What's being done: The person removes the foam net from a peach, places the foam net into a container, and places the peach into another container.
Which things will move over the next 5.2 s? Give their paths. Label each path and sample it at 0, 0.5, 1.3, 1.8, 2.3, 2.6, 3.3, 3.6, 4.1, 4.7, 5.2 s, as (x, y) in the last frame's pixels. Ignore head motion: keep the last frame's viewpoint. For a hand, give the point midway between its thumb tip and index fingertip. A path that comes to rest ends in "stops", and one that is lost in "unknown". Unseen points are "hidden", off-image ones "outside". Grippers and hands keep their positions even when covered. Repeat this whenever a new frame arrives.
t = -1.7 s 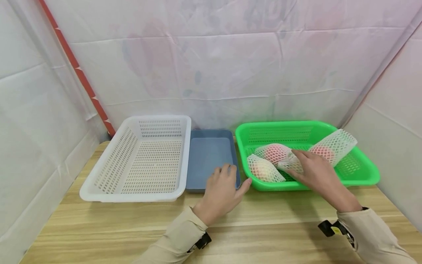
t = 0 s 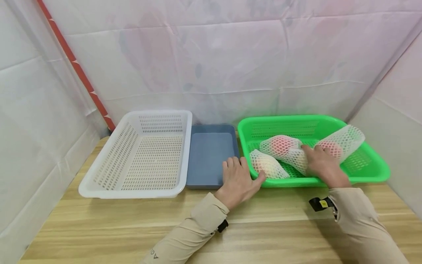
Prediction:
yellow peach: (303, 161) (302, 159) (299, 155) (281, 191) (249, 214) (251, 217) (249, 215) (250, 212) (251, 196) (255, 187) (253, 183)
white foam net: (298, 159) (298, 156) (293, 151) (270, 184) (241, 212) (243, 214) (242, 213) (242, 210) (242, 194) (245, 185) (242, 180)
left hand: (261, 173) (262, 173) (256, 168) (238, 180) (212, 199) (208, 198) (222, 217) (221, 212) (221, 199) (226, 181) (226, 174)
right hand: (315, 160) (311, 160) (307, 153) (284, 190) (254, 218) (255, 218) (252, 219) (254, 215) (255, 197) (258, 189) (257, 185)

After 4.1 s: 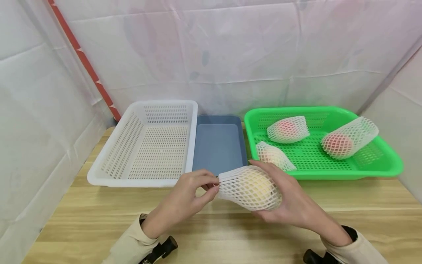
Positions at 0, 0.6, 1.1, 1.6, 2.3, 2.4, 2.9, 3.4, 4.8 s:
yellow peach: (258, 188) (262, 180) (261, 176) (255, 169) (242, 158) (242, 159) (238, 159) (237, 160) (233, 161)
white foam net: (250, 188) (254, 179) (252, 175) (247, 167) (237, 158) (238, 159) (235, 158) (235, 158) (231, 160)
left hand: (226, 191) (232, 173) (232, 167) (224, 163) (229, 157) (230, 158) (231, 159) stops
right hand: (261, 190) (265, 182) (263, 178) (260, 172) (248, 160) (248, 161) (249, 164) stops

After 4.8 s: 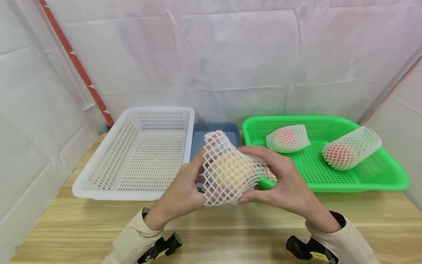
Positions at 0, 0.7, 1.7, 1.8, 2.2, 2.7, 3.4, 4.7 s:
yellow peach: (232, 171) (230, 175) (227, 176) (227, 176) (226, 176) (225, 175) (219, 172) (211, 166)
left hand: (230, 172) (230, 178) (228, 178) (228, 178) (227, 176) (227, 178) (221, 172) (213, 164)
right hand: (247, 177) (245, 181) (242, 181) (242, 180) (244, 178) (247, 178) (253, 175) (263, 169)

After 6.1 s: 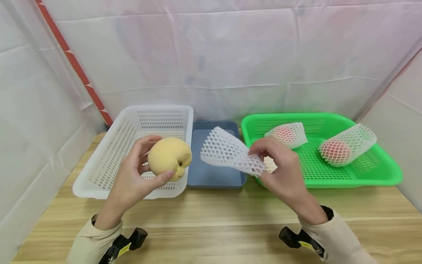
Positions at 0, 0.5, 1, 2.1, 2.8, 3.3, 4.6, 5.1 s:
yellow peach: (169, 158) (169, 159) (169, 159) (162, 162) (161, 160) (161, 159) (157, 163) (160, 169)
white foam net: (229, 153) (213, 166) (209, 143) (205, 148) stops
left hand: (171, 157) (170, 157) (171, 157) (167, 159) (165, 158) (165, 158) (162, 163) (165, 170)
right hand: (261, 160) (232, 175) (216, 159) (201, 163) (196, 170) (195, 171) stops

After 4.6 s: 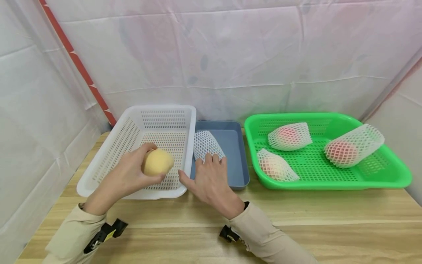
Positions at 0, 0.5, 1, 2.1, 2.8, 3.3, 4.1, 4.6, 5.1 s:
yellow peach: (158, 164) (162, 169) (163, 172) (158, 178) stops
left hand: (164, 163) (167, 170) (170, 172) (167, 168) (177, 162) (202, 153) (235, 157) (249, 160) (258, 162)
right hand: (197, 174) (197, 174) (196, 174) (197, 173) (217, 165) (243, 156) (273, 156) (277, 164) (277, 165)

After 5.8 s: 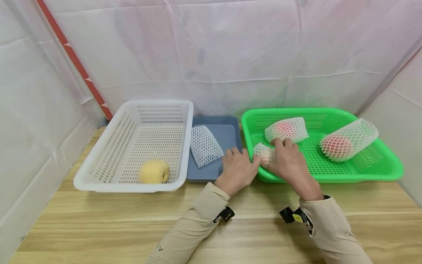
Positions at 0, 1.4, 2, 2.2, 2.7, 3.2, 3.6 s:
pink-yellow peach in foam net: (267, 155) (267, 154) (273, 151) (275, 151) (279, 157) (240, 201) (232, 203)
left hand: (257, 160) (257, 158) (256, 152) (254, 154) (236, 165) (214, 187) (211, 192)
right hand: (274, 154) (273, 153) (279, 148) (280, 148) (273, 157) (242, 201) (236, 205)

